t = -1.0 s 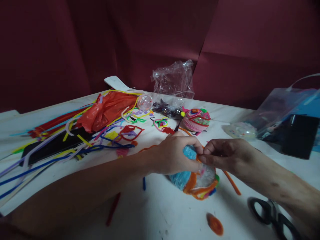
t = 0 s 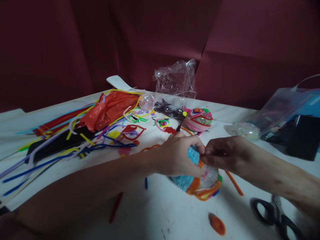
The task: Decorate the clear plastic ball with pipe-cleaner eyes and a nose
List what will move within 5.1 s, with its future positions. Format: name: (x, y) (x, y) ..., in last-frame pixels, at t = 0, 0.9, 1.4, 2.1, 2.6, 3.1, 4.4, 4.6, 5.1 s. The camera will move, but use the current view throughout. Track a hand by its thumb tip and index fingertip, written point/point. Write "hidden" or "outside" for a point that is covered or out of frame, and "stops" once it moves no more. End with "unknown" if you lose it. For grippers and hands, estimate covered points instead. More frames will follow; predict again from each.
clear plastic ball with blue and orange pipe-cleaner face: (198, 174) (198, 174) (197, 175) (196, 175) (198, 175) (199, 179) (188, 179) (188, 179) (185, 179)
left hand: (202, 173)/(204, 155) (202, 172)/(202, 155) (203, 175)/(202, 154) (202, 174)/(200, 153) (203, 174)/(200, 153) (208, 188)/(196, 148) (193, 174)/(187, 142) (188, 174)/(183, 142) (184, 172)/(177, 143)
right hand: (200, 158)/(206, 164) (201, 165)/(204, 165) (199, 166)/(204, 167) (198, 163)/(202, 164) (201, 165)/(204, 165) (199, 173)/(189, 158) (205, 182)/(201, 153) (197, 185)/(198, 156) (192, 180)/(193, 156)

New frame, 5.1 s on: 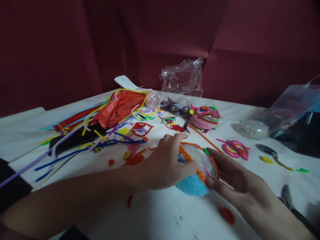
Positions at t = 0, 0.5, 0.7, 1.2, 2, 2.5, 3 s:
left hand: (196, 163)/(187, 138) (199, 173)/(192, 140) (200, 172)/(191, 141) (195, 172)/(193, 143) (198, 176)/(191, 141) (199, 179)/(191, 140) (197, 175)/(189, 139)

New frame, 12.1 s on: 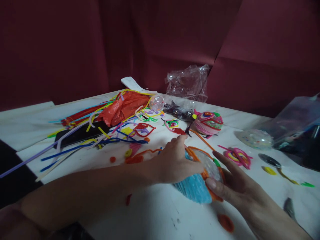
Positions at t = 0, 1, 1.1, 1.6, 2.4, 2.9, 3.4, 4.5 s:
clear plastic ball with blue and orange pipe-cleaner face: (199, 175) (200, 180) (199, 181) (198, 181) (198, 181) (203, 187) (207, 183) (210, 187)
left hand: (204, 167)/(187, 137) (202, 183)/(183, 138) (203, 183)/(182, 139) (206, 171)/(178, 137) (203, 190)/(177, 140) (203, 206)/(177, 144) (218, 224)/(185, 143) (203, 221)/(177, 149)
right hand: (207, 171)/(212, 151) (209, 188)/(201, 146) (212, 186)/(203, 145) (205, 182)/(202, 146) (202, 186)/(203, 150) (222, 206)/(205, 160) (219, 201)/(212, 155) (224, 212)/(223, 161)

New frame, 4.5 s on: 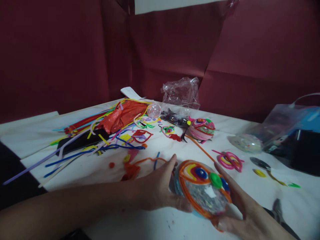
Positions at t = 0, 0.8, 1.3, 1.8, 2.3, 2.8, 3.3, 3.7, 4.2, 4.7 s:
clear plastic ball with blue and orange pipe-cleaner face: (202, 189) (199, 169) (197, 166) (198, 166) (200, 169) (204, 168) (204, 167) (203, 168) stops
left hand: (194, 218)/(173, 154) (194, 196)/(181, 145) (200, 173)/(187, 138) (193, 154)/(188, 135) (200, 158)/(196, 137) (210, 165)/(201, 137) (208, 165)/(201, 135) (205, 166)/(199, 138) (203, 165)/(198, 137) (202, 164)/(195, 135)
right hand: (214, 211)/(215, 165) (208, 179)/(216, 151) (205, 176)/(210, 149) (217, 172)/(218, 172) (215, 169)/(215, 172) (226, 166)/(221, 171) (226, 165)/(220, 172) (224, 165)/(218, 170) (231, 173)/(217, 172) (228, 173)/(217, 170)

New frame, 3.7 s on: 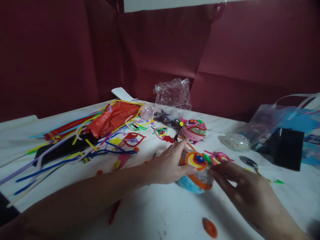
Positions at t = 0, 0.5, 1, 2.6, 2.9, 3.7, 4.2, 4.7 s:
clear plastic ball with blue and orange pipe-cleaner face: (195, 172) (195, 170) (194, 170) (198, 176) stops
left hand: (197, 170)/(191, 140) (195, 169)/(189, 140) (194, 168)/(187, 138) (200, 180)/(192, 143) (198, 179)/(190, 143) (198, 180)/(191, 143) (196, 177)/(192, 143) (199, 181)/(193, 147)
right hand: (215, 169)/(210, 174) (222, 177)/(209, 176) (219, 177)/(208, 174) (218, 171)/(213, 179) (218, 172)/(212, 176) (222, 173)/(212, 177) (218, 173)/(210, 175) (213, 172)/(212, 180)

